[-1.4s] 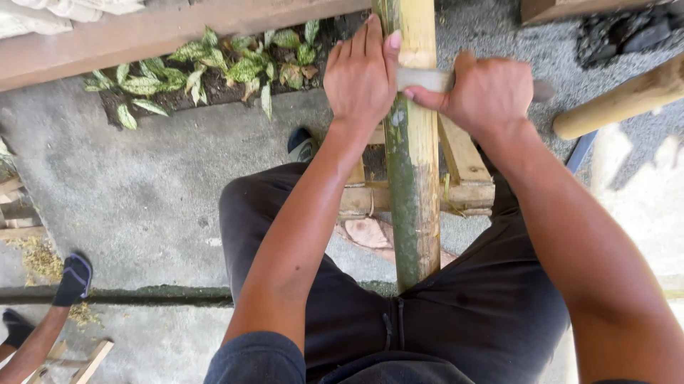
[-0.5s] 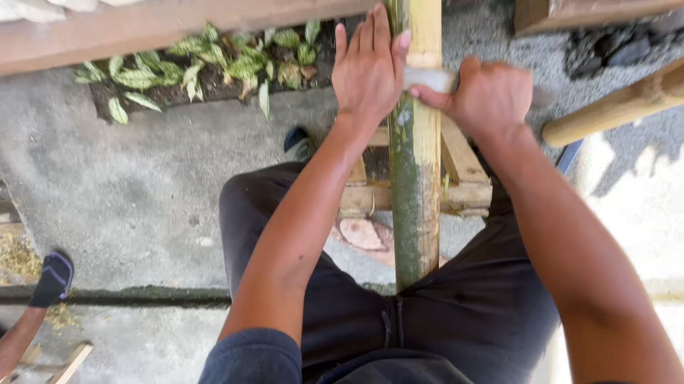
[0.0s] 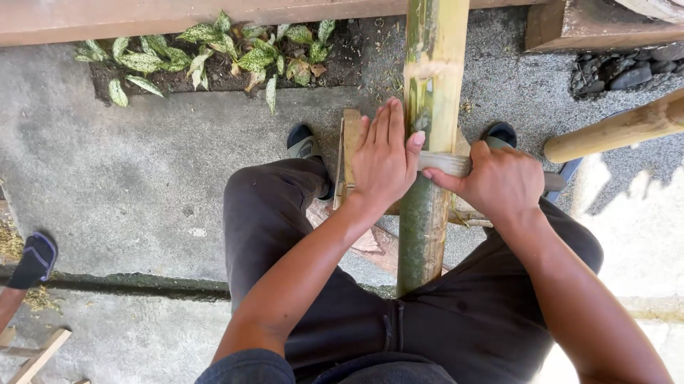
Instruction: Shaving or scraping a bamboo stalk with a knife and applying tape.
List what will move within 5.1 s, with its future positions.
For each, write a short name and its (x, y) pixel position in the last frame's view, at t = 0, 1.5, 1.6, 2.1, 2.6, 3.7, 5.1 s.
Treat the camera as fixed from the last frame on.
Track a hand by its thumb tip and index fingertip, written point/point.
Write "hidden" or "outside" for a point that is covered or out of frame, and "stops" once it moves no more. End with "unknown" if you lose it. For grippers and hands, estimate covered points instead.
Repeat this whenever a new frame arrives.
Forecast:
long-bladed knife: (474, 169) (479, 149) (480, 130) (481, 134) (485, 70) (483, 95) (488, 81)
partly scraped green bamboo stalk: (430, 139) (429, 121) (429, 125) (428, 124) (429, 123) (424, 121) (420, 128)
left hand: (417, 131)/(395, 97) (416, 113)/(395, 92) (414, 91)/(395, 73) (416, 98)/(396, 81) (418, 37)/(398, 22) (424, 59)/(407, 17) (416, 15)/outside
right hand: (427, 175)/(480, 165) (429, 166)/(487, 154) (429, 146)/(487, 135) (432, 153)/(489, 141) (435, 96)/(494, 86) (442, 99)/(490, 105) (435, 98)/(499, 84)

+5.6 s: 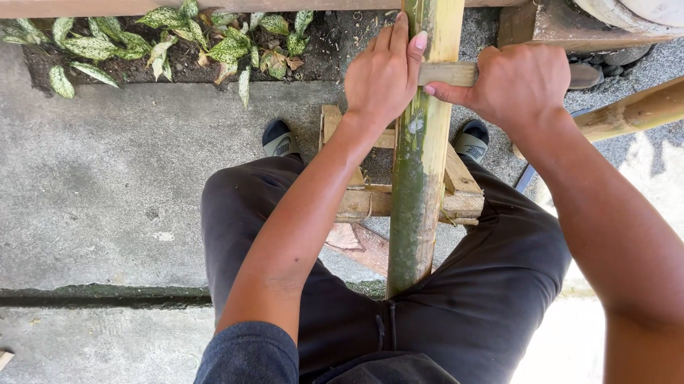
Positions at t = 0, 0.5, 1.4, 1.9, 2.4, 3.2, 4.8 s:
long-bladed knife: (489, 75) (486, 66) (486, 58) (484, 75) (489, 67) (489, 90) (494, 34)
left hand: (420, 37)/(400, 15) (417, 19)/(398, 7) (426, 12)/(404, 31) (422, 25)/(399, 8) (423, 31)/(399, 13) (432, 40)/(400, 10) outside
right hand: (434, 96)/(500, 90) (432, 88)/(499, 83) (434, 76)/(496, 78) (435, 90)/(494, 85) (438, 88)/(494, 85) (439, 104)/(496, 102) (448, 48)/(495, 39)

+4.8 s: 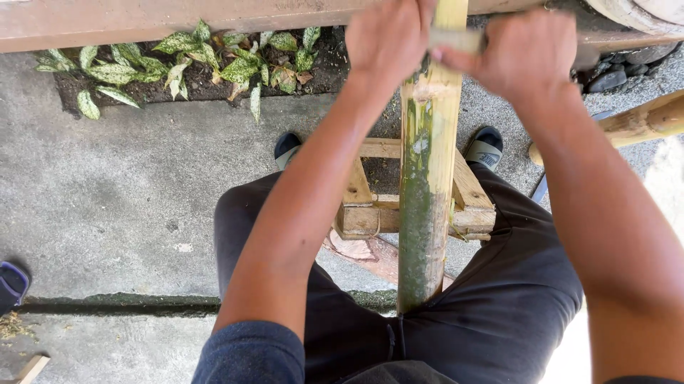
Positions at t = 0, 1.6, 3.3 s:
long-bladed knife: (494, 45) (494, 18) (490, 9)
left hand: (427, 0)/outside outside/(416, 14) outside
right hand: (447, 61)/(496, 50) (444, 46)/(493, 38) unknown

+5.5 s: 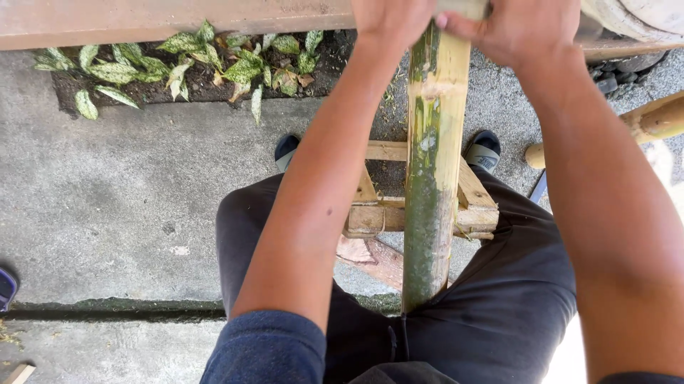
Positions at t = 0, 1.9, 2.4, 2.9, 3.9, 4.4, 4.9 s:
long-bladed knife: (494, 10) (498, 50) (498, 9) (509, 3) (499, 75) (494, 22) (497, 27)
left hand: outside/(418, 10) (421, 4)/(405, 14) unknown
right hand: (447, 40)/(489, 30) (441, 71)/(502, 58) (446, 33)/(486, 5) (450, 32)/(492, 21) (438, 99)/(504, 91) (438, 43)/(484, 12) (446, 45)/(492, 29)

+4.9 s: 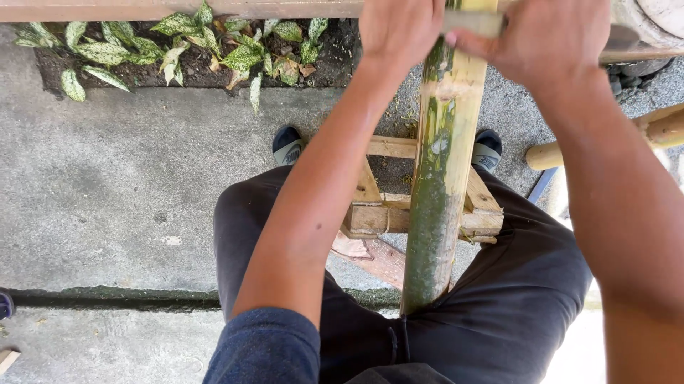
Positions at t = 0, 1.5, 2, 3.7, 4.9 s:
long-bladed knife: (518, 28) hidden (518, 44) (520, 44) (520, 51)

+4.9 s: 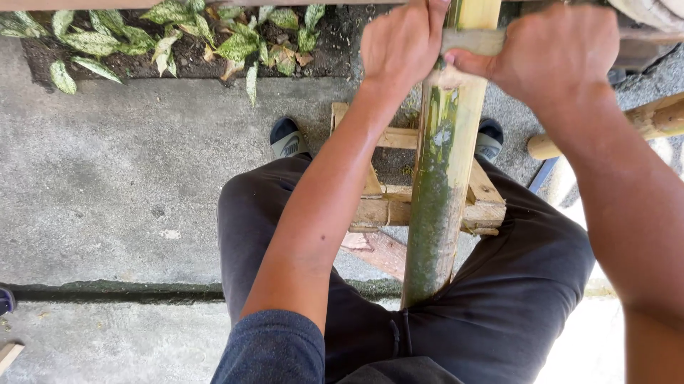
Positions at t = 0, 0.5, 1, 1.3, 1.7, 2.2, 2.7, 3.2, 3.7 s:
long-bladed knife: (522, 45) (526, 25) (530, 4) (528, 81) (530, 72) (528, 12) (527, 29) (524, 66) (521, 61)

